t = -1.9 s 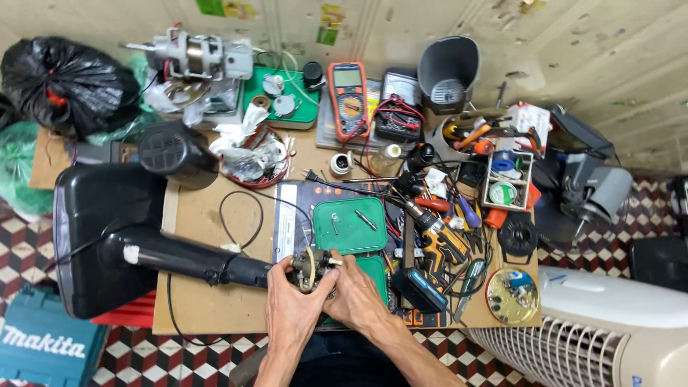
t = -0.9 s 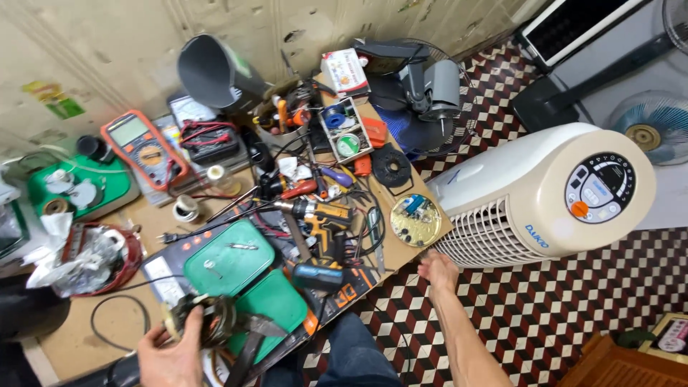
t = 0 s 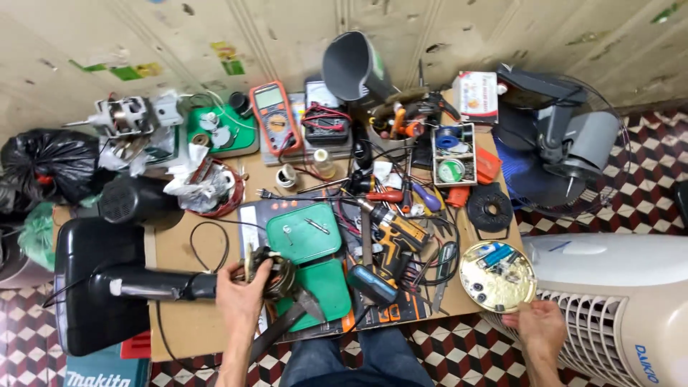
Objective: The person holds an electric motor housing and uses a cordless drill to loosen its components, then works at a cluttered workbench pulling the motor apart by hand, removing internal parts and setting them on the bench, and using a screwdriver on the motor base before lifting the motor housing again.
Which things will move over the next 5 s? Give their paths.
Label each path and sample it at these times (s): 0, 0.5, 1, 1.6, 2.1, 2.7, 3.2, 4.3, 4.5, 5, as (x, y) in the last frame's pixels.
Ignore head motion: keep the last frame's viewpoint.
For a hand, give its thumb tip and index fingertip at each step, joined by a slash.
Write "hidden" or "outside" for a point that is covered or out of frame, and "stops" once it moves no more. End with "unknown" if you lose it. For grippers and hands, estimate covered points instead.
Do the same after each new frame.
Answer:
electric fan motor housing: (269, 274) (257, 277) (239, 286) (239, 288) (236, 286) (237, 286) (237, 286) (248, 283) stops
round gold tin lid with small parts: (498, 276) (389, 229) (211, 221) (212, 240) (181, 237) stops
left hand: (268, 263)/(240, 266) (258, 270)/(230, 269) (247, 287)/(218, 281) (251, 288)/(225, 282) (248, 288)/(222, 281) (250, 289)/(223, 280) (250, 288)/(223, 281) (260, 286)/(231, 276) stops
right hand: (523, 307)/(527, 305) (430, 243)/(436, 242) (262, 207)/(266, 205) (256, 218)/(257, 211) (232, 227)/(229, 223) (234, 239)/(225, 232) (228, 240)/(219, 234) (229, 221)/(230, 217) (229, 219)/(230, 215) (235, 237)/(229, 234)

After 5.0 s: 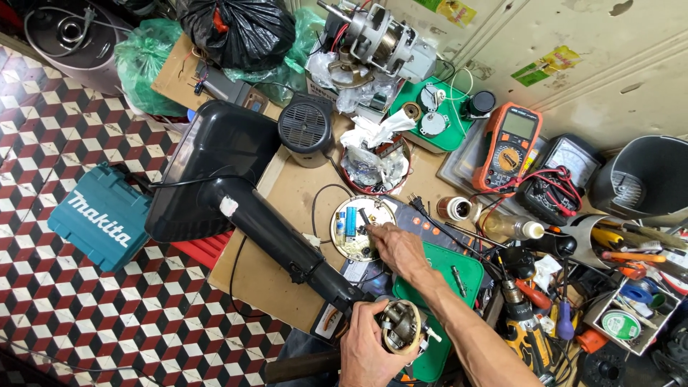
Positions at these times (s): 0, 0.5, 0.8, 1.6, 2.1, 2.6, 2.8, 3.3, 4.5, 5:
left hand: (418, 343)/(385, 302) (419, 342)/(385, 300) (421, 342)/(387, 300) (418, 343)/(387, 304) (420, 344)/(387, 302) (419, 343)/(387, 300) (420, 343)/(388, 301) (422, 343)/(388, 301) (374, 314)/(376, 291) (381, 304)/(382, 293)
right hand: (378, 238)/(370, 227) (391, 215)/(389, 204) (384, 214)/(382, 205) (420, 240)/(414, 233) (398, 222)/(394, 220) (381, 260)/(379, 253) (380, 260)/(379, 255) (375, 255)/(379, 253) (392, 291)/(390, 289) (394, 290)/(389, 289)

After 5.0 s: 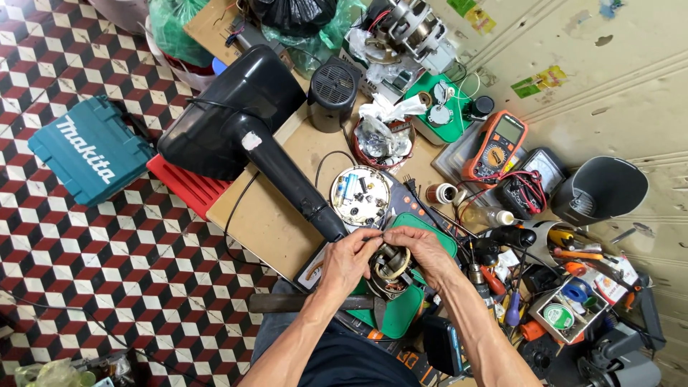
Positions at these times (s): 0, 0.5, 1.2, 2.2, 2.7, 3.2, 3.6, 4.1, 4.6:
electric fan motor housing: (390, 269) (397, 264) (401, 260) (401, 261) (395, 262) (392, 263) (389, 259) (395, 261) (394, 265)
right hand: (389, 237)/(384, 237) (402, 231)/(395, 221) (408, 231)/(405, 219) (409, 231)/(407, 219) (403, 232)/(402, 221) (403, 231)/(400, 221) (401, 228)/(399, 220) (406, 227)/(402, 223) (405, 235)/(401, 228)

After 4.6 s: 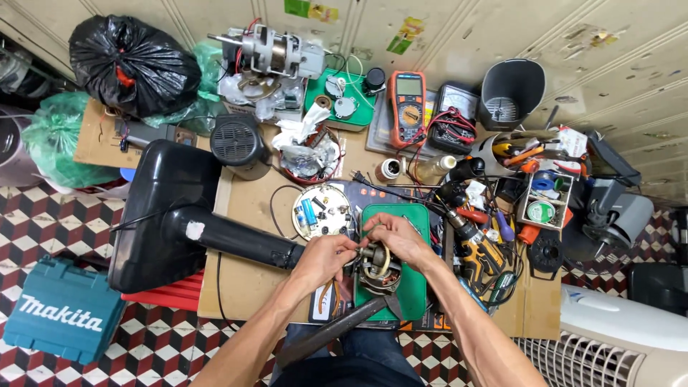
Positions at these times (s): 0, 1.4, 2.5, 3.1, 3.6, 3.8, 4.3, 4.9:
purple-handled screwdriver: (502, 221) (502, 221) (502, 221) (502, 221) (497, 216) (522, 222) (373, 197) (333, 242)
left hand: (354, 253)/(356, 250) (353, 255)/(356, 243) (359, 257)/(366, 243) (370, 237)/(365, 235) (344, 241)/(352, 242) (349, 241)/(356, 240) (367, 249)/(334, 217) (346, 240)/(350, 236)
right hand: (372, 236)/(365, 232) (371, 237)/(364, 234) (374, 229)/(370, 222) (451, 204)/(435, 207) (498, 228)/(504, 218) (523, 231)/(535, 218) (381, 227)/(376, 202) (366, 226)/(359, 227)

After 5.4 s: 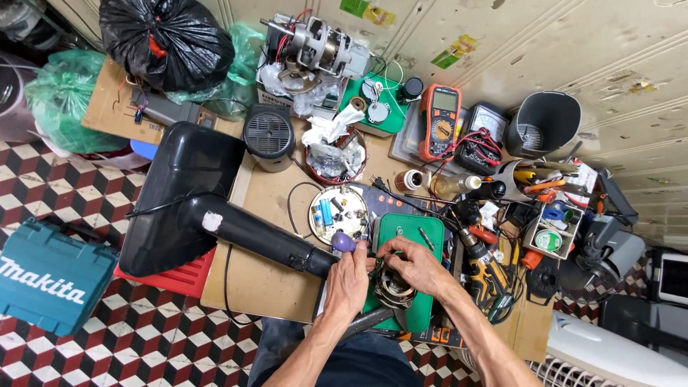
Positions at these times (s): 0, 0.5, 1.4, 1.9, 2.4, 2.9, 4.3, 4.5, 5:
purple-handled screwdriver: (347, 244) (312, 245) (306, 244) (307, 245) (304, 243) (305, 242) (318, 243) (317, 239) (323, 236)
left hand: (360, 244)/(365, 253) (320, 239)/(327, 240) (312, 240)/(302, 241) (314, 239)/(300, 241) (311, 238)/(274, 238) (312, 238)/(272, 237) (303, 228)/(287, 219) (301, 243)/(302, 228) (302, 240)/(309, 223)

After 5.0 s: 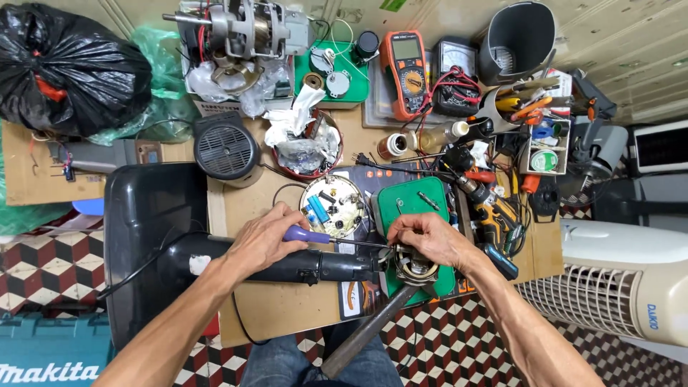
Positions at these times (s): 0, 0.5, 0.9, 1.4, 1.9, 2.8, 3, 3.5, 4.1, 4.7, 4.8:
purple-handled screwdriver: (324, 238) (325, 239) (327, 241) (327, 242) (332, 243) (340, 241) (337, 241) (328, 249) (325, 242) stops
left hand: (303, 249)/(304, 228) (299, 248)/(301, 230) (309, 240)/(315, 228) (315, 252)/(315, 239) (331, 252)/(332, 248) (339, 253)/(346, 237) (340, 250)/(342, 241) (334, 243)/(324, 254) (305, 245)/(308, 231) (302, 243)/(303, 234) (297, 229)/(291, 252)
right hand: (400, 236)/(391, 242) (400, 237)/(392, 243) (399, 238)/(392, 245) (400, 241)/(394, 246) (401, 238)/(394, 245) (402, 237)/(396, 243) (397, 242)/(390, 243) (388, 258)/(385, 252) stops

